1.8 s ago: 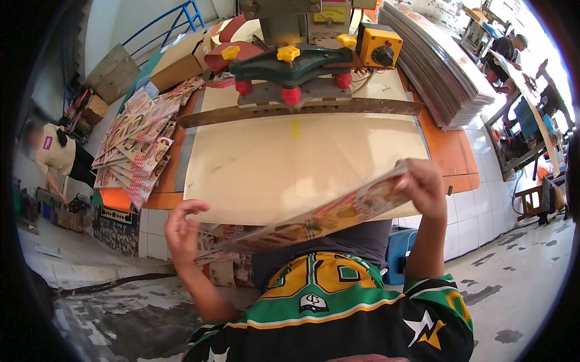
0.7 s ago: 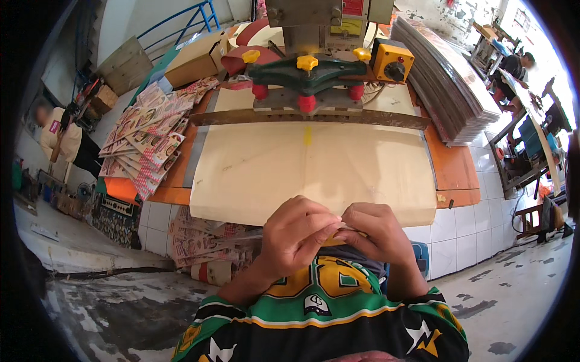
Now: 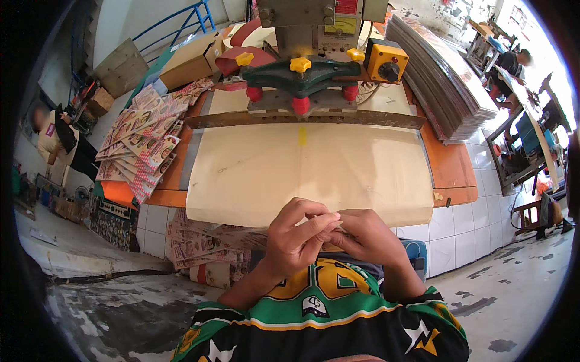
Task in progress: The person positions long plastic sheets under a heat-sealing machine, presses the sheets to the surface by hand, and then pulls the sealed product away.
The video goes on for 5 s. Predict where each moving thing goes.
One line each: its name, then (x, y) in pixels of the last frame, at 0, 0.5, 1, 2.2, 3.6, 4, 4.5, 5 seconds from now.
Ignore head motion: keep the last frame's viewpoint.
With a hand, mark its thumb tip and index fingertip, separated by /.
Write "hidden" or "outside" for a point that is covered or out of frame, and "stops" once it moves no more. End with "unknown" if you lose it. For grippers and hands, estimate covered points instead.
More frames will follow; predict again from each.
long printed plastic sheet: (256, 235) (259, 232) (256, 235) (356, 228) (388, 178) (277, 187) (221, 197) (222, 189)
left hand: (332, 220)/(337, 214) (324, 220)/(326, 221) (315, 219)/(318, 222) (122, 198)/(129, 195) (218, 259)/(225, 240) (281, 257)/(288, 215) (208, 217)/(210, 197) (213, 212)/(210, 189)
right hand: (326, 238)/(327, 227) (323, 240)/(321, 230) (317, 243)/(315, 229) (475, 197)/(466, 191) (498, 188)/(491, 182) (435, 178)/(423, 173) (364, 208)/(365, 186) (377, 202)/(363, 199)

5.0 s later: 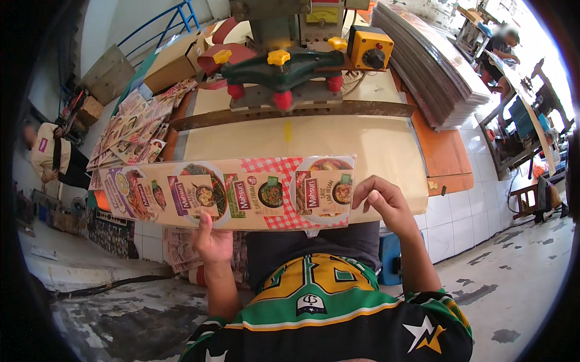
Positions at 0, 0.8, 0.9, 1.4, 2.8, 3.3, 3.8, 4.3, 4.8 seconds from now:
long printed plastic sheet: (208, 193) (216, 195) (216, 195) (77, 203) (207, 176) (170, 188) (123, 130) (146, 121) (138, 125)
left hand: (200, 216)/(197, 193) (230, 220)/(220, 194) (225, 221)/(213, 194) (68, 222)/(69, 205) (186, 191)/(185, 173) (161, 203)/(157, 192) (106, 143)/(100, 146) (145, 137)/(143, 133) (138, 139)/(131, 131)
right hand: (366, 196)/(352, 193) (361, 201)/(363, 201) (362, 200)/(365, 201) (374, 181)/(376, 187) (331, 199)/(329, 178) (379, 172)/(373, 172) (381, 173)/(377, 175) (405, 158)/(401, 156) (460, 87)/(475, 78)

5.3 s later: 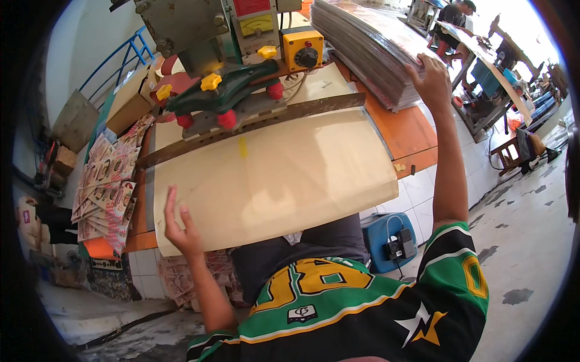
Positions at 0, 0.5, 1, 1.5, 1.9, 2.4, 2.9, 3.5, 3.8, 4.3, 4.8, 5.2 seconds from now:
long printed plastic sheet: (381, 24) (381, 24) (375, 21) (372, 23) (370, 21) (379, 15) (391, 33) (399, 35) (410, 40) (411, 39) (442, 58) (290, 168)
left hand: (182, 204)/(172, 189) (206, 201)/(202, 188) (207, 200)/(205, 192) (208, 199)/(208, 192) (209, 199)/(209, 193) (208, 199)/(208, 192) (209, 200)/(209, 193) (209, 200)/(208, 195) (210, 200)/(210, 194) (208, 200)/(208, 194) (197, 204)/(206, 193) (157, 206)/(165, 187)
right hand: (409, 65)/(420, 57) (414, 60)/(421, 56) (420, 58)/(423, 57) (420, 58)/(424, 57) (422, 58)/(414, 45) (440, 55)/(434, 47) (439, 94)/(436, 84) (455, 99)/(455, 90) (483, 93)/(474, 95) (473, 94)/(470, 86) (497, 164)/(492, 152) (424, 129)/(415, 119)

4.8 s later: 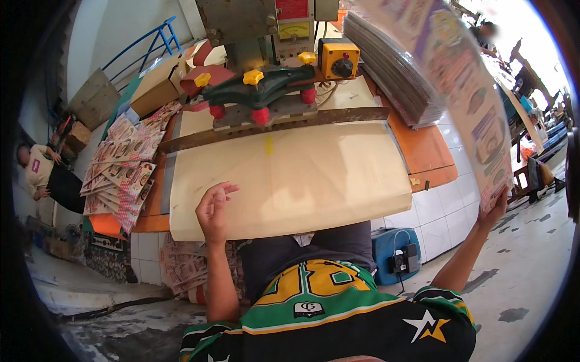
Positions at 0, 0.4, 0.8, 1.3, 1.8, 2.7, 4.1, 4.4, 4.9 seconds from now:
long printed plastic sheet: (464, 81) (317, 169) (283, 179) (283, 181) (285, 186) (290, 171) (280, 151) stops
left hand: (220, 192)/(229, 183) (178, 189)/(187, 172) (158, 200)/(162, 180) (151, 184)/(161, 180) (159, 181)/(167, 183) (163, 187)/(169, 183) (189, 159)/(188, 155) stops
right hand: (506, 189)/(502, 177) (442, 147)/(434, 137) (408, 131)/(395, 123) (397, 128)/(384, 122) (396, 130)/(386, 132) (404, 139)/(396, 141) (367, 131)/(367, 129) stops

